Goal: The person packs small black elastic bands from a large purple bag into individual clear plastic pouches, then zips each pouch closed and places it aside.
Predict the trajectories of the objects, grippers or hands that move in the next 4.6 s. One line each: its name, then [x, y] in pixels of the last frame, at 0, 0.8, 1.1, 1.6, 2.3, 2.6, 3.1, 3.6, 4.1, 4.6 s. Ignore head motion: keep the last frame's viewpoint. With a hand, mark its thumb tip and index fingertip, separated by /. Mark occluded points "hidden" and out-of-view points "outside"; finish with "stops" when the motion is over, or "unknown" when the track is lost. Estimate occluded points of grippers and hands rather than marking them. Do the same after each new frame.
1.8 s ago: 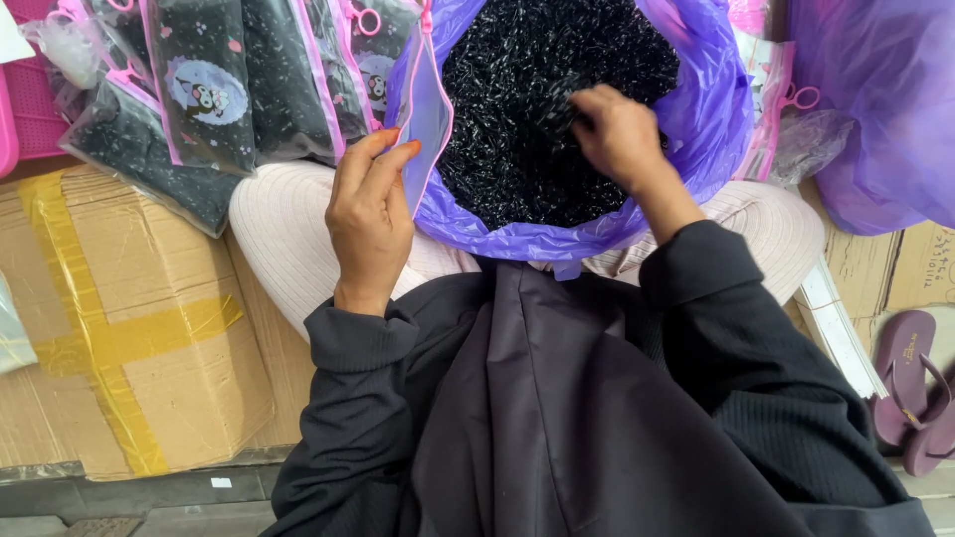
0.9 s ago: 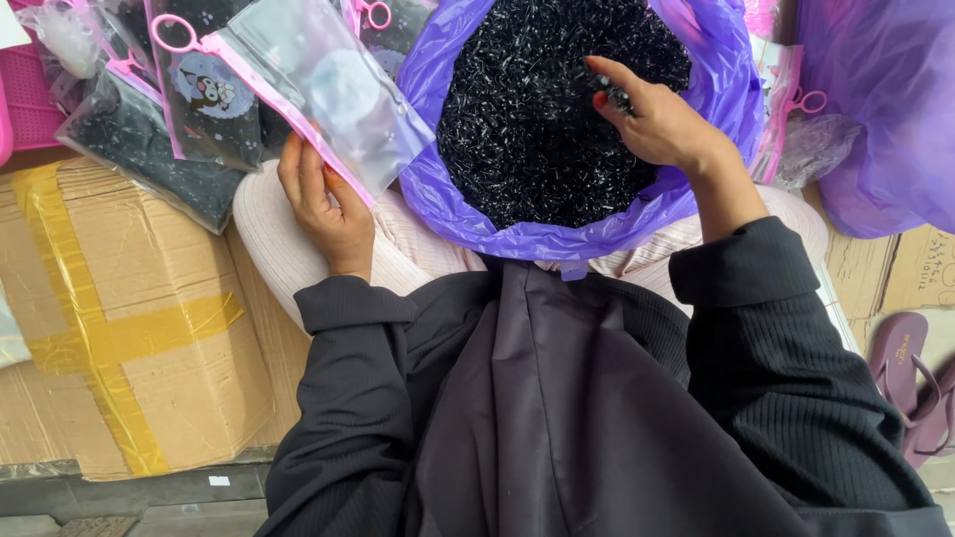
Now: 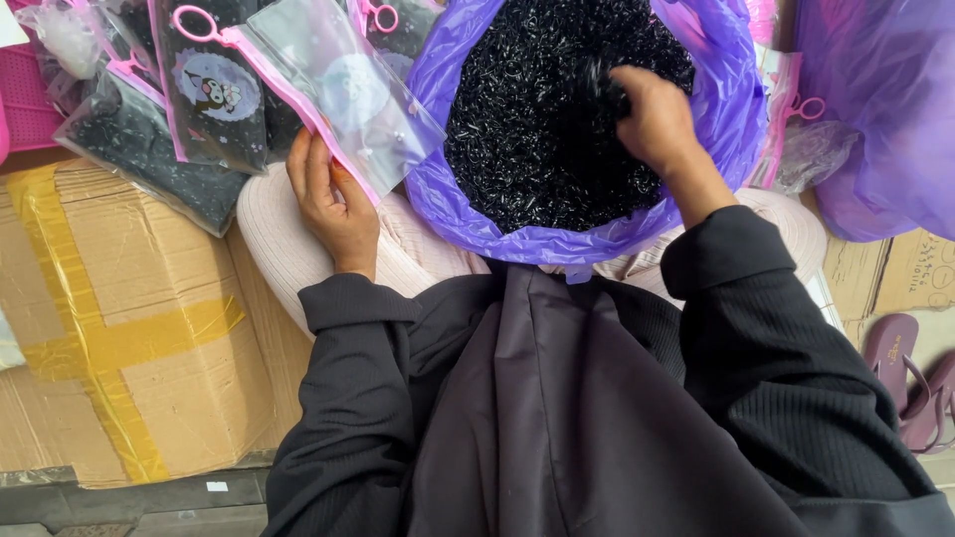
clear cartoon pouch with pink zipper: [337, 90] [341, 84] [345, 84] [345, 85] [345, 83] [346, 84] [347, 80] [446, 67] [547, 75] [569, 78]
handful of black elastic bands: hidden hidden hidden hidden hidden hidden hidden [524, 147] [646, 96] [571, 89]
left hand: [330, 165]/[322, 127] [335, 159]/[328, 123] [336, 158]/[331, 121] [337, 150]/[331, 119] [333, 150]/[327, 115] [334, 152]/[329, 117] [335, 152]/[333, 121] [422, 124]/[436, 86] [487, 129]/[515, 51] [546, 138]/[544, 58]
right hand: [635, 123]/[611, 70] [530, 168]/[507, 133] [593, 110]/[609, 94] [594, 189]/[628, 148] [527, 201]/[505, 146] [603, 106]/[606, 86] [571, 151]/[569, 139] [516, 177]/[489, 138] [642, 87]/[640, 61] [586, 121]/[594, 38]

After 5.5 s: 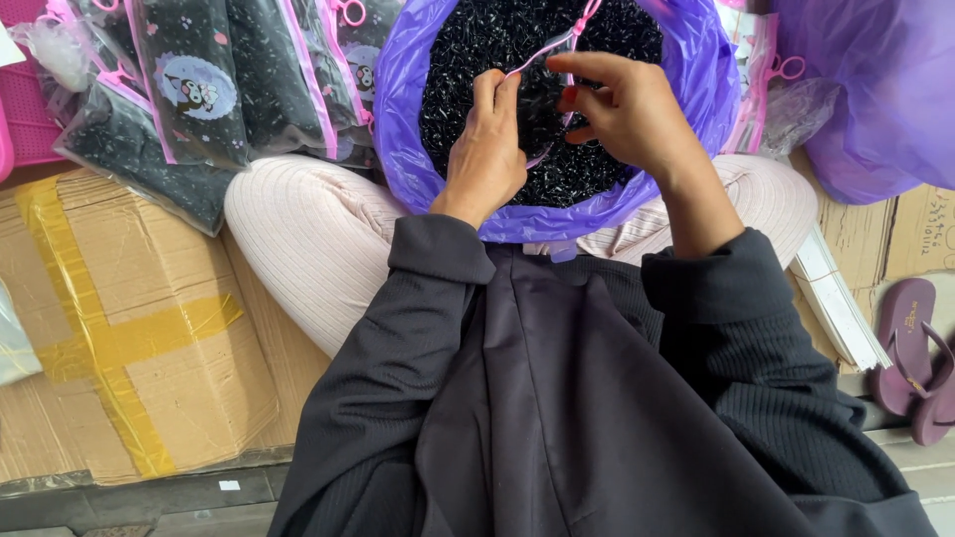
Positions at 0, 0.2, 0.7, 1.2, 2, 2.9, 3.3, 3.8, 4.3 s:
clear cartoon pouch with pink zipper: [540, 101] [540, 92] [549, 98] [549, 103] [549, 116] [564, 116] [550, 120] [518, 121] [526, 125]
left hand: [509, 149]/[518, 79] [510, 145]/[515, 77] [480, 85]/[499, 65] [525, 100]/[522, 70] [522, 111]/[531, 89] [545, 105]/[555, 82] [541, 115]/[552, 101] [480, 106]/[516, 98] [497, 113]/[519, 105]
right hand: [580, 93]/[546, 66] [579, 80]/[597, 47] [578, 102]/[556, 74] [544, 125]/[538, 129] [567, 178]/[538, 184] [568, 218]/[593, 210] [597, 141]/[546, 80] [559, 183]/[557, 164] [588, 115]/[564, 93]

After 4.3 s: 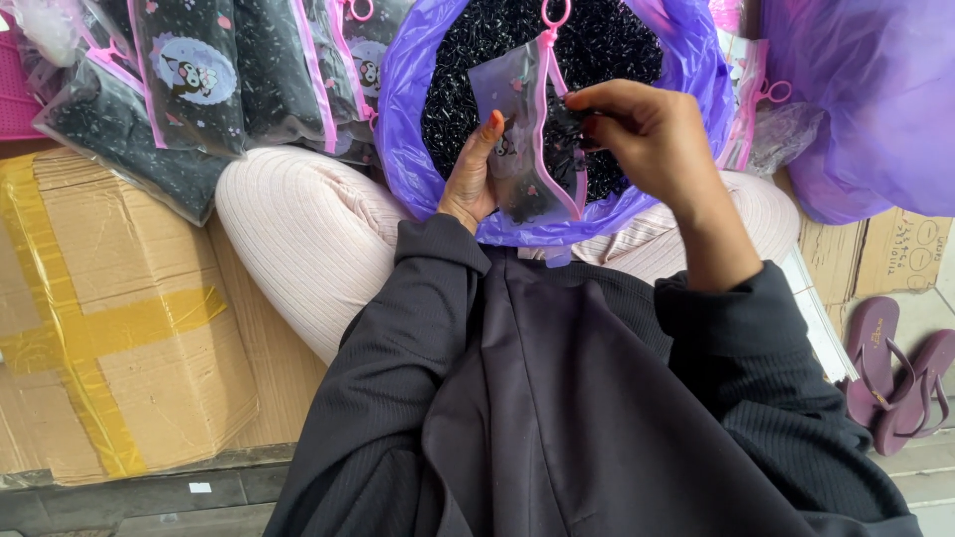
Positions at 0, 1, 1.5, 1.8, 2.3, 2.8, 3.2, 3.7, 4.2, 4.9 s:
clear cartoon pouch with pink zipper: [525, 131] [546, 150] [535, 122] [531, 118] [536, 99] [520, 137] [537, 157] [487, 135] [532, 146] [489, 120]
left hand: [499, 118]/[519, 111] [566, 165]/[560, 126] [525, 131]/[531, 124] [523, 135]/[531, 123] [485, 65]/[434, 5] [476, 89]/[477, 89] [515, 116]/[511, 119] [398, 82]/[407, 94] [494, 147]/[482, 126] [436, 121]/[502, 49]
right hand: [589, 123]/[568, 101] [568, 165]/[529, 142] [629, 119]/[593, 98] [627, 89]/[629, 93] [563, 125]/[564, 82] [587, 142]/[569, 121] [505, 117]/[501, 102] [582, 119]/[584, 113] [552, 157]/[554, 140] [527, 146]/[535, 73]

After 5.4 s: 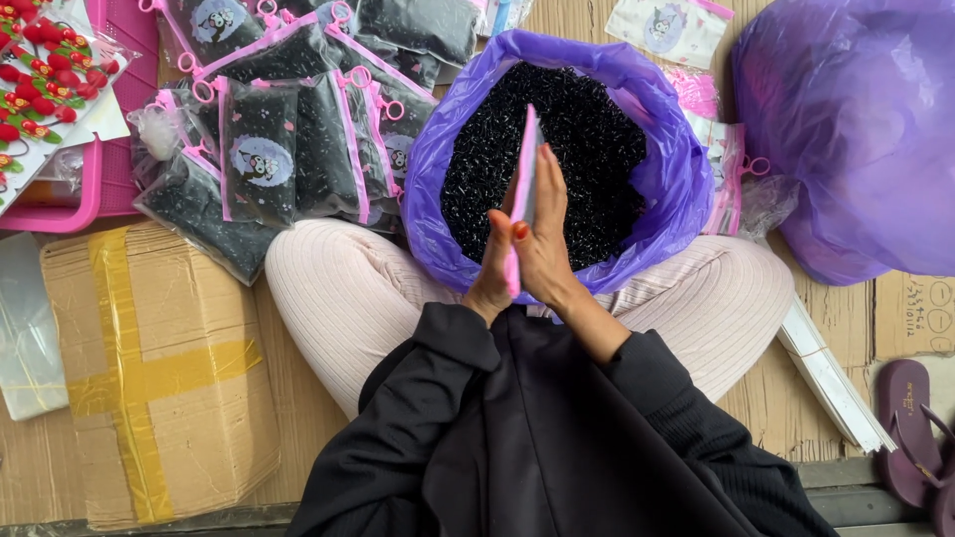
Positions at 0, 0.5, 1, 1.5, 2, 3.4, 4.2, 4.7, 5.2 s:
clear cartoon pouch with pink zipper: [524, 194] [539, 185] [543, 177] [528, 197] [543, 230] [540, 197] [544, 176] [551, 189] [544, 194]
left hand: [490, 205]/[520, 160] [408, 200]/[494, 180] [468, 202]/[486, 189] [495, 192]/[500, 193] [518, 193]/[528, 207] [532, 195]/[523, 197] [521, 193]/[520, 188] [535, 209]/[532, 196] [544, 242]/[537, 231]
right hand: [512, 225]/[538, 150] [607, 151]/[607, 151] [618, 175]/[608, 166] [550, 232]/[555, 208] [545, 197]/[551, 192] [538, 202]/[543, 214] [525, 239]/[530, 236] [536, 221]/[541, 212] [551, 201]/[551, 206]

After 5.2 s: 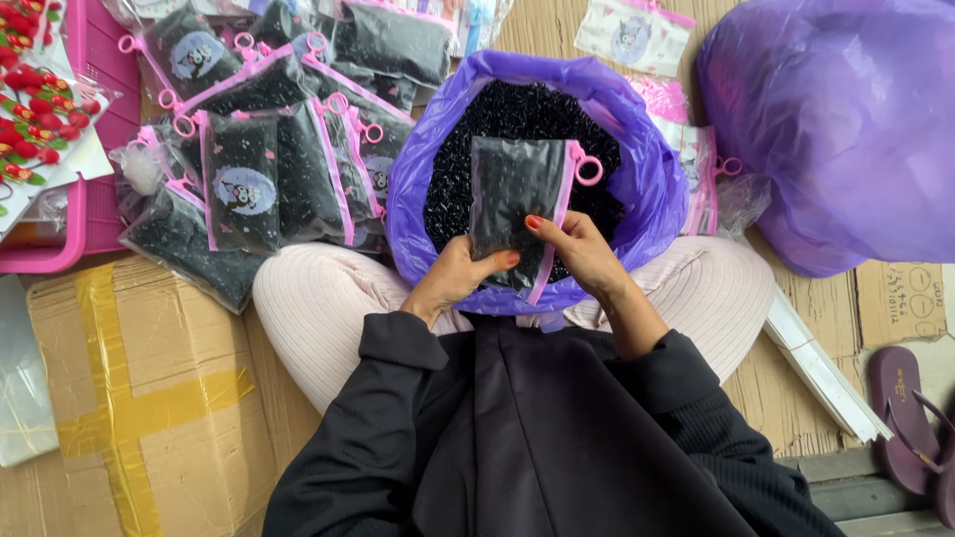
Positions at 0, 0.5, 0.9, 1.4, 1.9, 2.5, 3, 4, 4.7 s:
clear cartoon pouch with pink zipper: [521, 215] [537, 229] [540, 231] [528, 227] [514, 244] [530, 251] [526, 256] [530, 233] [514, 231]
left hand: [523, 261]/[516, 251] [530, 264]/[524, 245] [525, 269]/[528, 260] [523, 218]/[514, 218] [512, 204]/[509, 213] [528, 213]/[524, 216] [532, 216]/[521, 209] [498, 216]/[472, 203] [439, 207]/[490, 159]
right hand: [529, 221]/[529, 226] [530, 221]/[535, 196] [541, 210]/[545, 198] [517, 226]/[524, 212] [513, 239]/[520, 236] [533, 213]/[537, 199] [537, 201]/[534, 189] [544, 198]/[544, 197] [524, 243]/[516, 164]

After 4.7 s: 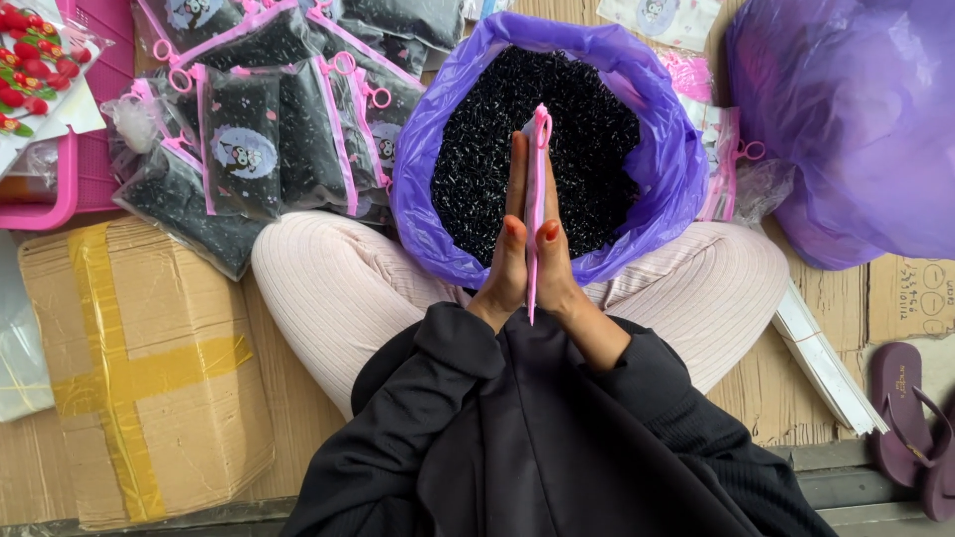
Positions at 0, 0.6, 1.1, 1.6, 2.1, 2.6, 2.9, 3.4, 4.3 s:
clear cartoon pouch with pink zipper: [536, 209] [500, 229] [526, 214] [539, 215] [521, 224] [516, 194] [512, 198] [458, 187] [267, 100]
clear cartoon pouch with pink zipper: [715, 157] [715, 157] [715, 157] [715, 157] [715, 157] [715, 157] [715, 157] [715, 157] [725, 126]
left hand: [457, 180]/[512, 131] [414, 197]/[521, 180] [492, 242]/[488, 225] [487, 214]/[492, 210] [449, 197]/[461, 199] [474, 203]/[482, 198] [435, 192]/[463, 196] [380, 175]/[396, 170] [329, 105]/[277, 69]
right hand: [549, 223]/[542, 137] [567, 187]/[564, 179] [588, 192]/[587, 185] [582, 212]/[581, 209] [579, 220]/[571, 226] [555, 221]/[555, 208] [543, 232]/[551, 230] [523, 258]/[519, 227] [741, 98]/[736, 87]

